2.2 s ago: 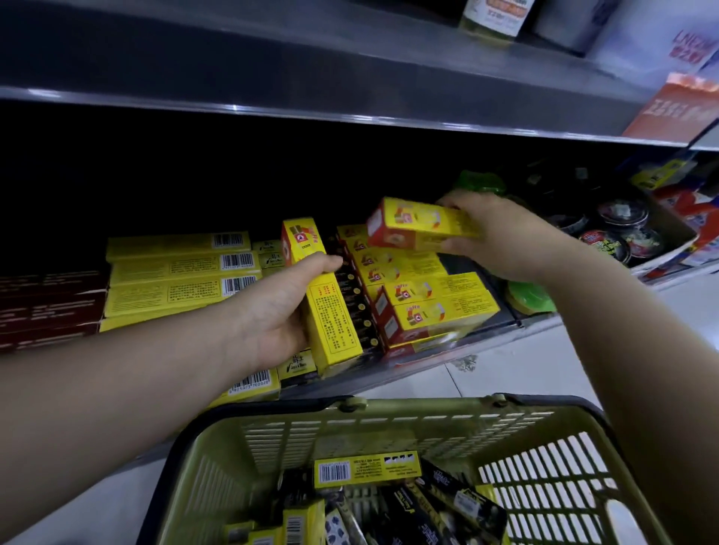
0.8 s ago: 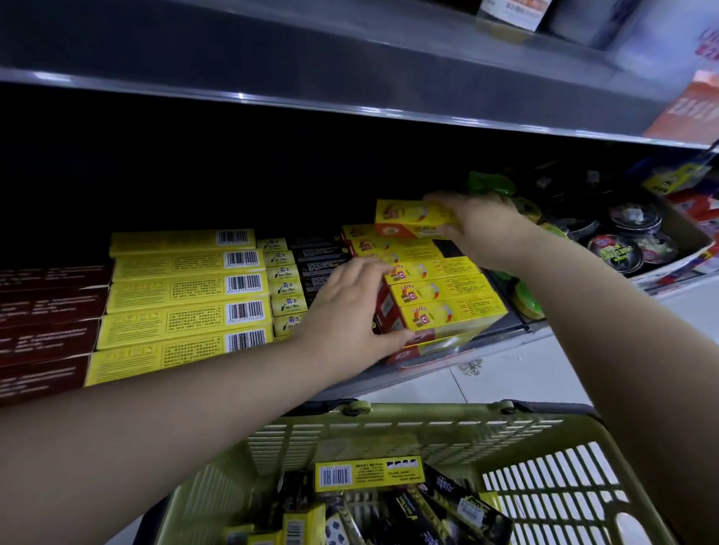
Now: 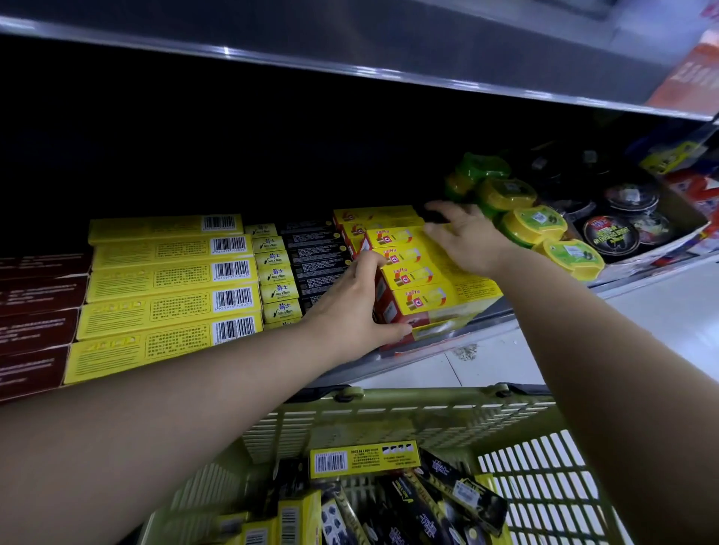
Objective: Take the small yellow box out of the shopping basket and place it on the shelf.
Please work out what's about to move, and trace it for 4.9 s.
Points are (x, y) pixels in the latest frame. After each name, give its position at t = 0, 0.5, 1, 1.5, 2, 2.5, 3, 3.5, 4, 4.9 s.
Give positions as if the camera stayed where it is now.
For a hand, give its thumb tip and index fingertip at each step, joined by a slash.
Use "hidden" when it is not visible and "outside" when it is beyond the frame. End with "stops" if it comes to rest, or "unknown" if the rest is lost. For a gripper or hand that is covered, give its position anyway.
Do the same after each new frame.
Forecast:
small yellow box with red end: (299, 523) (299, 523) (299, 523) (299, 523) outside outside (293, 537) (283, 510) (291, 530) (284, 540)
small yellow box with red end: (364, 458) (364, 458) (364, 458) (364, 458) (364, 458) (364, 458) (364, 458) (362, 463) outside outside
left hand: (414, 328)/(389, 258) (416, 332)/(372, 249) (330, 533)/(369, 500) (290, 541)/(326, 527) outside/(324, 517) (325, 536)/(333, 518) outside/(296, 505) (324, 520)/(304, 513) outside outside/(345, 518)
right hand: (424, 226)/(427, 202) (454, 240)/(464, 215) (359, 538)/(342, 503) outside/(291, 501) outside/(297, 533) outside/(382, 530) (383, 496)/(368, 443) (384, 477)/(372, 435) (388, 544)/(383, 523) (405, 502)/(330, 539)

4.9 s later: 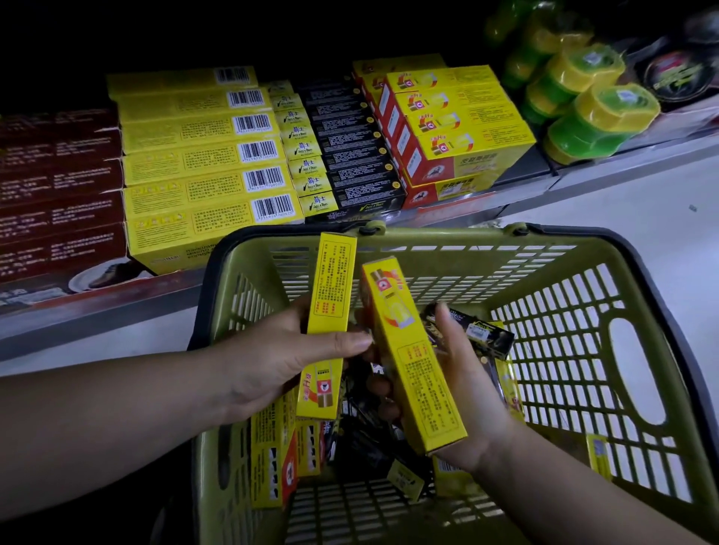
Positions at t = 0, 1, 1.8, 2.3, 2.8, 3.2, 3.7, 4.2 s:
small yellow box with red end: (327, 326) (309, 39) (322, 39) outside (399, 45) (414, 45) stops
small yellow box with red end: (412, 354) (442, 10) (423, 61) stops
small yellow box with red end: (309, 444) (309, 444) (309, 444) (309, 444) (309, 444) (309, 444) (309, 444) (306, 417)
left hand: (367, 351)/(375, 320) (375, 97)/(352, 118) (354, 70)/(323, 45) (355, 57)/outside (429, 95)/(403, 65) (417, 113)/(390, 75) (394, 299)/(419, 269) (314, 322)/(350, 326)
right hand: (425, 305)/(363, 327) (459, 30)/outside (366, 75)/outside (417, 5)/outside (431, 49)/(414, 23) (428, 53)/(428, 26) (425, 302)/(404, 257) (287, 372)/(311, 369)

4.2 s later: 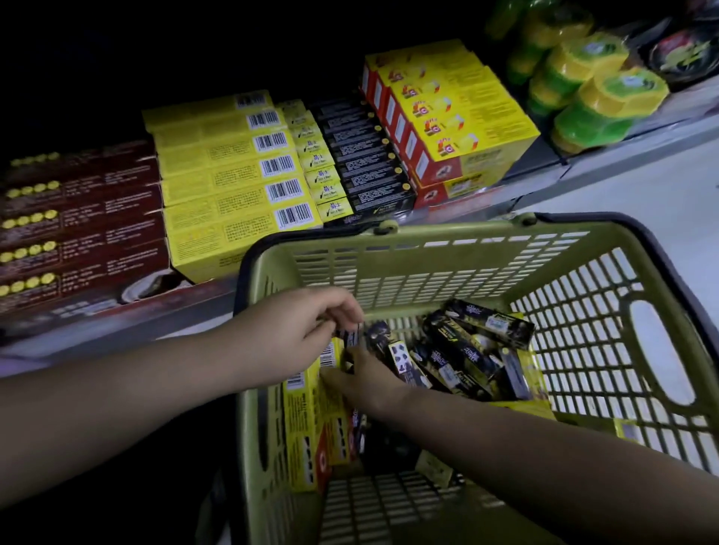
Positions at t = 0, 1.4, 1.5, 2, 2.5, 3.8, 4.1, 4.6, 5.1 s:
small yellow box with red end: (335, 407) (322, 337) (333, 339) (333, 341) (331, 342) (287, 290) (309, 251) (317, 156) (289, 93)
small yellow box with red end: (303, 429) (394, 370) (392, 358) (397, 360) (379, 351) (332, 292) (358, 268) (369, 194) (339, 122)
small yellow box with red end: hidden (301, 412) (301, 412) (301, 412) (301, 412) (325, 421) (435, 286) (468, 179) (421, 103)
left hand: (337, 317)/(370, 319) (345, 297)/(355, 302) (351, 298)/(355, 292) (358, 299)/(356, 296) (367, 316)/(375, 323) (347, 292)/(325, 237) (357, 250)/(353, 201) (383, 164)/(369, 140) (344, 98)/(340, 103)
right hand: (315, 369)/(337, 366) (390, 380)/(379, 372) (390, 379)/(370, 366) (381, 346)/(365, 337) (386, 310)/(341, 325) (318, 438)/(312, 388) (428, 280)/(385, 287) (452, 125)/(445, 137) (413, 44)/(424, 36)

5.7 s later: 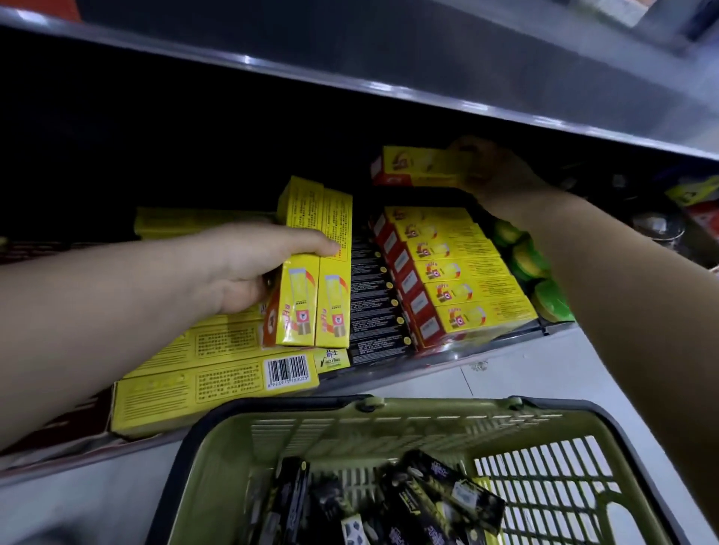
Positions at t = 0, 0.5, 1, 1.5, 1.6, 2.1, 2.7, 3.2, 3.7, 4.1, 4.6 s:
small yellow box with red end: (299, 262) (307, 274) (338, 280) (415, 310) (416, 301) (420, 303) (408, 282) (412, 269) (498, 233) (512, 260) (498, 265)
small yellow box with red end: (335, 267) (338, 279) (373, 284) (542, 307) (527, 311) (507, 293) (494, 297) (508, 304) stops
small yellow box with red end: (425, 167) (416, 199) (423, 198) stops
left hand: (336, 251)/(333, 258) (351, 271)/(345, 274) (386, 275)/(378, 275) (468, 309)/(444, 304) (473, 299)/(441, 298) (463, 279)/(442, 285) (455, 262)/(428, 257) (460, 273)/(420, 221) (494, 291)/(434, 185) (474, 338)/(442, 233) (453, 338)/(421, 244)
right hand: (454, 178)/(446, 147) (426, 208)/(422, 177) (407, 223)/(411, 200) (532, 323)/(601, 271) (521, 316)/(576, 282) (517, 274)/(559, 296) (508, 283)/(539, 304) (487, 293)/(517, 213) (510, 245)/(512, 196) (523, 265)/(514, 238) (521, 330)/(504, 241)

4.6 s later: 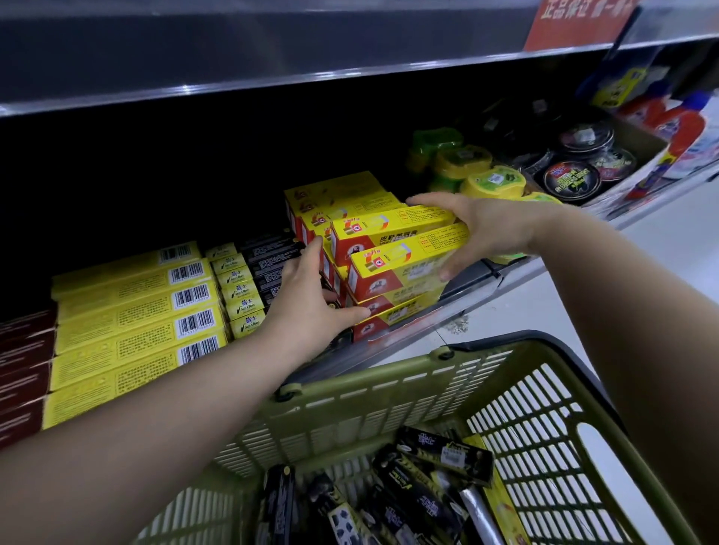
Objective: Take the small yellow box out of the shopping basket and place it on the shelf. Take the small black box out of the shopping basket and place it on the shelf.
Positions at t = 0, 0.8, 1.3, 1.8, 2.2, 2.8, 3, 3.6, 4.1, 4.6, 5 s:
small yellow box with red end: hidden hidden outside outside outside outside outside outside outside outside (268, 537)
small yellow box with red end: outside outside outside outside outside outside outside outside outside outside (373, 475)
left hand: (372, 309)/(321, 229) (367, 315)/(331, 259) (367, 341)/(365, 292) outside outside (322, 507)/(378, 540) (325, 537)/(355, 506) (361, 528)/(373, 539) outside/(367, 529) outside/(334, 516) (310, 437)/(345, 409)
right hand: (435, 281)/(404, 202) (437, 277)/(452, 225) (455, 299)/(471, 254) outside outside outside/(324, 535) outside outside/(413, 505) (371, 539)/(357, 536) outside/(343, 487) (370, 486)/(381, 414)

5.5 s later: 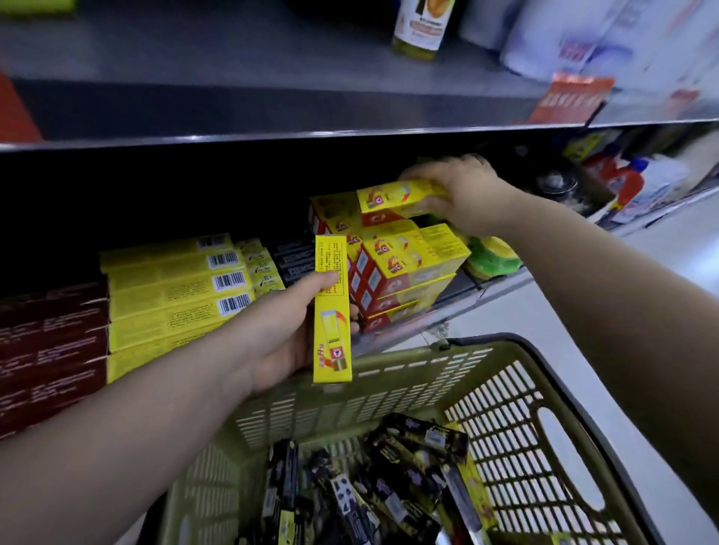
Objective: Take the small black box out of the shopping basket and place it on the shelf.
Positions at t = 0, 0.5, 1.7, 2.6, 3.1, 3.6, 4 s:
small yellow box with red end: (331, 309) (329, 285) (362, 195) (382, 214) stops
small yellow box with red end: (404, 199) (387, 225) (394, 228) stops
left hand: (340, 274)/(354, 293) (335, 251)/(348, 272) (290, 232)/(307, 240) (411, 290)/(344, 214) (400, 368)/(353, 266) (402, 518)/(407, 423) (370, 511)/(382, 468)
right hand: (411, 203)/(400, 172) (391, 226)/(376, 208) (370, 199)/(371, 156) (403, 205)/(386, 195) (478, 376)/(470, 342) outside/(488, 514) outside/(507, 493)

